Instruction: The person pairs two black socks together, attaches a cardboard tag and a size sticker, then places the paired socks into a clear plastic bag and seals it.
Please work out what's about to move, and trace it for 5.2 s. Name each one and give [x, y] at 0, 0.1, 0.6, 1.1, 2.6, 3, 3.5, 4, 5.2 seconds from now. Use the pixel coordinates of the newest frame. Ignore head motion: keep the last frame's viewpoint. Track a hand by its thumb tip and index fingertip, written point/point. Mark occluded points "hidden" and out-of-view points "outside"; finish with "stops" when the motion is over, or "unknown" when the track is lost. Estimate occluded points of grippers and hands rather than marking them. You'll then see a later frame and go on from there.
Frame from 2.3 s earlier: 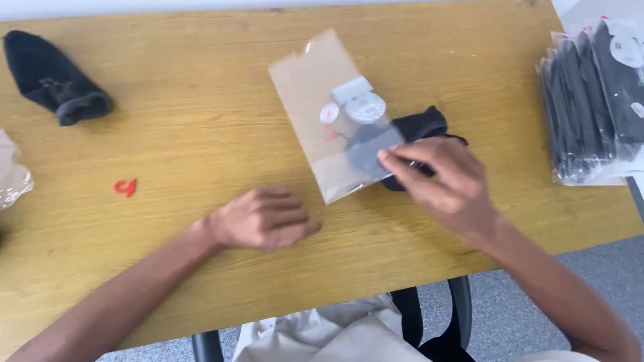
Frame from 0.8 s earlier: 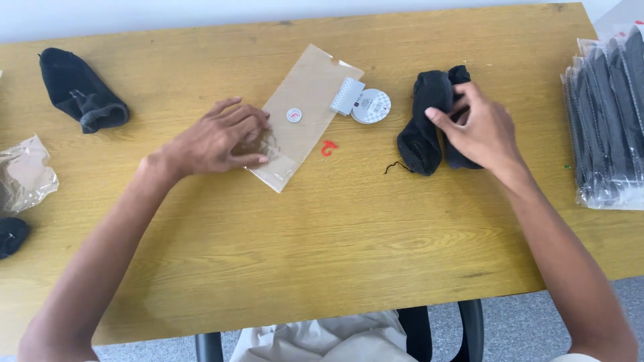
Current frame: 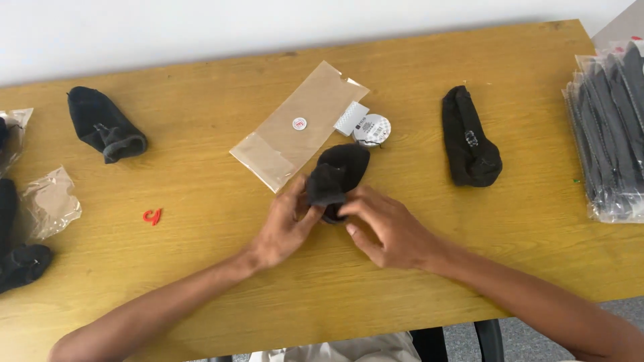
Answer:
dark grey ankle sock: [337, 179] [338, 179] [340, 192] [336, 222] [354, 226] [355, 198] [354, 185] [344, 187] [331, 182]
left hand: [319, 208]/[319, 195] [322, 216]/[321, 204] [317, 206]/[316, 215] [313, 207]/[316, 211] [328, 210]/[321, 214] [328, 212]/[323, 199] [296, 192]/[300, 200] [297, 192]/[300, 198] [260, 178]/[272, 184]
right hand: [351, 229]/[338, 214] [344, 229]/[349, 194] [374, 190]/[366, 190] [355, 214]/[335, 202] [360, 240]/[358, 232] [354, 218]/[341, 200] [401, 164]/[406, 171] [380, 170]/[392, 154] [383, 176]/[392, 155]

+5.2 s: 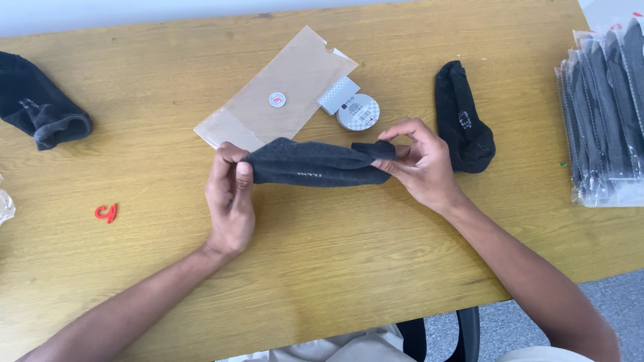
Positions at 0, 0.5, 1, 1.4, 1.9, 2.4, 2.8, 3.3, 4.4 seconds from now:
dark grey ankle sock: [317, 165] [341, 154] [343, 174] [350, 170] [332, 160] [325, 184] [337, 186] [336, 175] [334, 170]
left hand: [236, 163]/[250, 169] [258, 173]/[270, 178] [306, 190]/[300, 181] [317, 203]/[312, 186] [245, 163]/[249, 162] [238, 177]/[273, 176] [307, 207]/[300, 191] [294, 187]/[287, 175] [300, 192]/[297, 177]
right hand: [373, 158]/[383, 134] [416, 114]/[400, 124] [395, 135]/[388, 136] [405, 125]/[397, 127] [409, 125]/[405, 127] [389, 155]/[376, 143] [362, 163]/[356, 141] [363, 160]/[356, 148] [369, 157]/[360, 131]

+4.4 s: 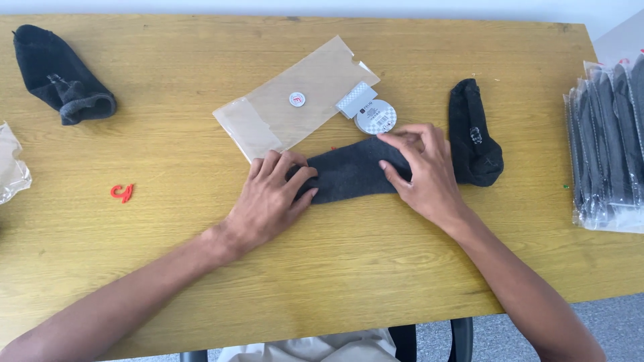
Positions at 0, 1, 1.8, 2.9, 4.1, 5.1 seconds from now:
dark grey ankle sock: [350, 171] [347, 174] [344, 174] [343, 176] [354, 194] [359, 196]
left hand: [315, 190]/[313, 175] [295, 190]/[325, 183] [334, 226]/[332, 225] [336, 251]/[357, 218] [323, 302]/[353, 277] [333, 292]/[350, 272]
right hand: [384, 162]/[378, 136] [361, 207]/[351, 195] [353, 224]/[349, 225] [366, 263]/[355, 231] [363, 208]/[342, 172] [368, 184]/[355, 150]

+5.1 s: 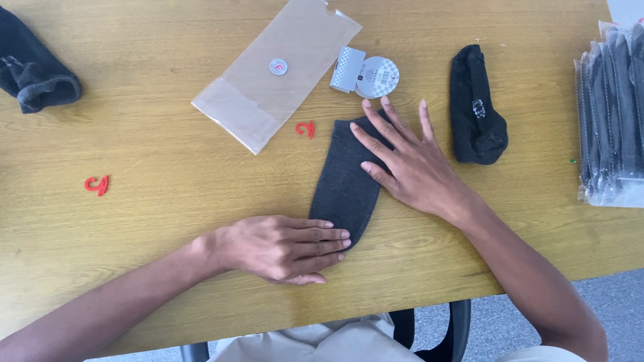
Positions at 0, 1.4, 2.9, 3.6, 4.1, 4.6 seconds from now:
dark grey ankle sock: [351, 181] [347, 178] [368, 171] [325, 158] stops
dark grey ankle sock: [475, 107] [475, 107] [475, 107] [455, 148] [335, 194] [311, 150]
left hand: [326, 283]/[344, 261] [329, 267]/[356, 238] [333, 260]/[344, 240] [332, 245]/[339, 236] [312, 204]/[312, 182] [264, 140]/[273, 147]
right hand: [361, 167]/[347, 130] [369, 213]/[330, 169] [397, 133]/[382, 109] [457, 186]/[459, 173] [316, 232]/[328, 204] [403, 148]/[415, 144]

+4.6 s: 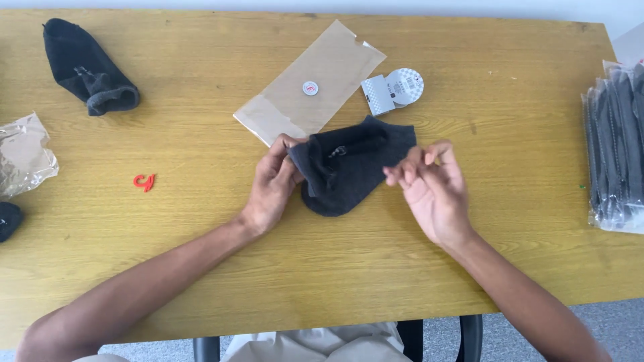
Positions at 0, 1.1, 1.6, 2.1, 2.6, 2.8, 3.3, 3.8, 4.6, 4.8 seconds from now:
dark grey ankle sock: [337, 161] [348, 216] [354, 235] [360, 198] [361, 207] [362, 215] [366, 258] [372, 205] [372, 210] [359, 200]
left hand: [296, 150]/[304, 156] [321, 185]/[324, 188] [344, 208]/[342, 201] [341, 205]/[335, 197] [337, 198]/[333, 210] [333, 194]/[328, 206] [357, 228]/[344, 233] [346, 214]/[347, 199] [336, 225]/[342, 184] [335, 221]/[330, 167]
right hand: [422, 163]/[433, 160] [364, 248]/[349, 199] [358, 279]/[346, 241] [362, 215]/[357, 193] [366, 218]/[365, 207] [365, 226]/[367, 222] [384, 292]/[365, 283] [366, 192]/[365, 203] [400, 232]/[374, 215] [379, 229]/[372, 230]

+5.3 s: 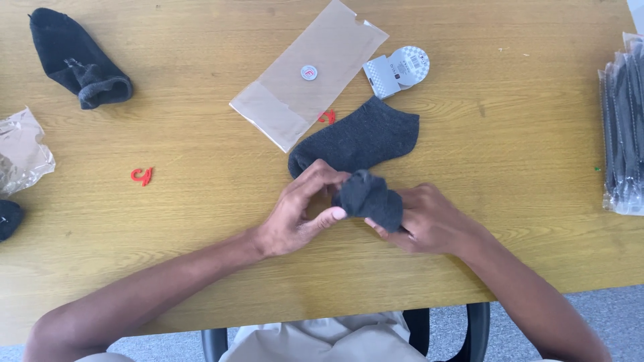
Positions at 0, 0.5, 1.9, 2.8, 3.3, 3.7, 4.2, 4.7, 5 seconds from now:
dark grey ankle sock: [368, 200] [369, 169] [356, 167] [381, 216] [380, 215] [382, 213] [373, 220] [351, 280] [350, 283]
left hand: [345, 210]/[353, 177] [293, 165]/[300, 162] [299, 183]/[308, 177] [354, 289]/[347, 271] [357, 279]/[349, 270] [356, 276]/[347, 271] [355, 282]/[359, 265] [362, 241]/[363, 223] [360, 230]/[367, 222]
right hand: [367, 222]/[395, 230] [421, 163]/[420, 184] [408, 143]/[411, 117] [413, 173]/[400, 163] [391, 180]/[387, 162] [419, 140]/[412, 141] [389, 191]/[402, 188] [375, 246]/[381, 243] [379, 249]/[387, 248]

